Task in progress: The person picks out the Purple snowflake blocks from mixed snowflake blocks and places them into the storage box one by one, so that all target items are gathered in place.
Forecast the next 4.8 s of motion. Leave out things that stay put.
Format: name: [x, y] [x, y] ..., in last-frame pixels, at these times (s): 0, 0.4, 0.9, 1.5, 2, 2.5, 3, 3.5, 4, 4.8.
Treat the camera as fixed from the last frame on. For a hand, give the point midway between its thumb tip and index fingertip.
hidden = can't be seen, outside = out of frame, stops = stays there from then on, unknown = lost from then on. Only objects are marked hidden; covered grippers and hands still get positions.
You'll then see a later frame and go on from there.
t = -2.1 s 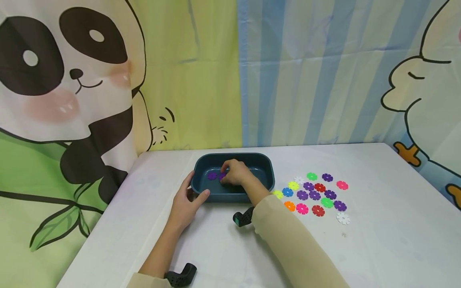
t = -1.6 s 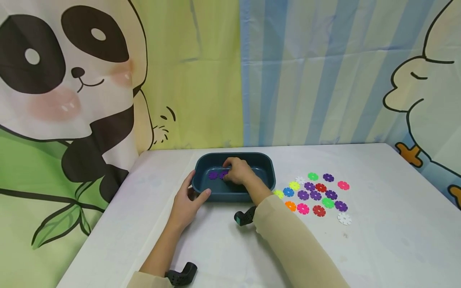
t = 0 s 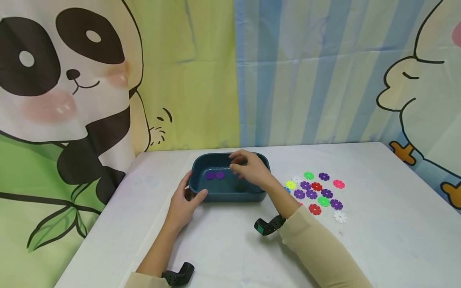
right hand: [227, 162] [228, 166] [232, 169] [239, 173] [252, 173] [264, 175] [281, 176] [293, 179] [297, 191] [296, 196]

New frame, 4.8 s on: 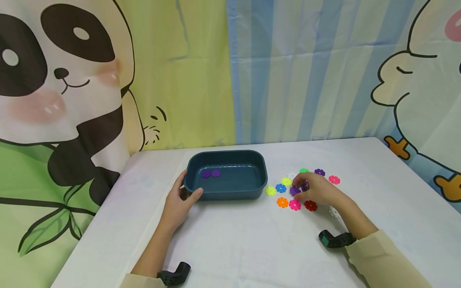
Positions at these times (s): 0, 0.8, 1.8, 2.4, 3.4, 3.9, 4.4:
purple snowflake block: [295, 190] [293, 177] [287, 171] [276, 170] [259, 164] [250, 162] [241, 164]
right hand: [291, 193] [290, 179] [286, 174] [275, 171] [257, 165] [248, 164] [238, 165]

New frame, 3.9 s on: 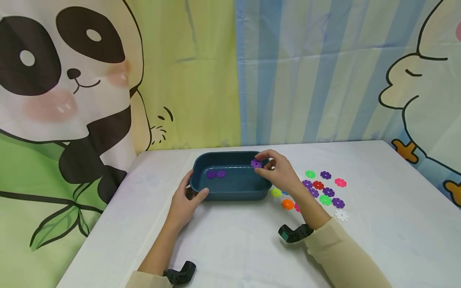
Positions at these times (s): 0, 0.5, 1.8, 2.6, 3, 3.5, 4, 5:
purple snowflake block: [256, 163] [247, 164] [233, 163] [232, 168] [231, 170] [230, 173] stops
right hand: [254, 165] [244, 166] [230, 164] [228, 169] [228, 170] [229, 170] [231, 166] [237, 166]

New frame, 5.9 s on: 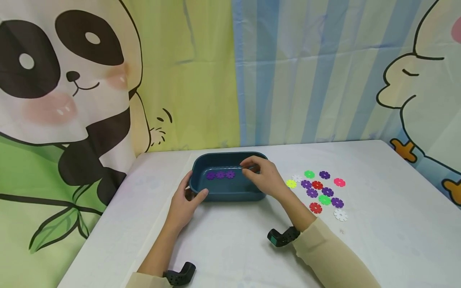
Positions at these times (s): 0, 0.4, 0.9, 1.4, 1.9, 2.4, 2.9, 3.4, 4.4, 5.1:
right hand: [240, 168] [244, 169] [251, 170] [263, 165] [274, 157] [295, 151] [308, 150] [318, 153] [323, 166] [323, 173]

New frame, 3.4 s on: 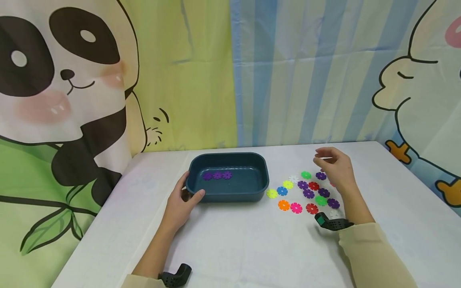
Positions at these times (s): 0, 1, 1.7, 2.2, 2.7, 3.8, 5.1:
purple snowflake block: [321, 175] [321, 175] [321, 175] [320, 175] [319, 173] [323, 161] [312, 151]
right hand: [315, 154] [320, 167] [319, 174] [321, 176] [319, 174] [325, 158] [313, 148]

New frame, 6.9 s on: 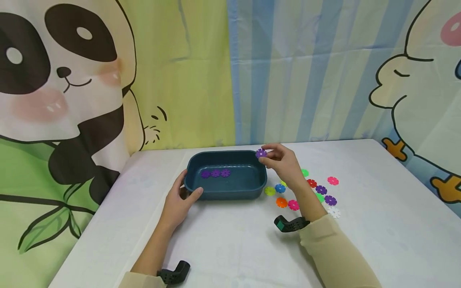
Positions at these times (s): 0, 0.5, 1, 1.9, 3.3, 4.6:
purple snowflake block: [261, 154] [252, 154] [244, 155] [237, 155] [235, 170] hidden
right hand: [259, 153] [251, 154] [242, 154] [234, 155] [235, 170] [227, 168]

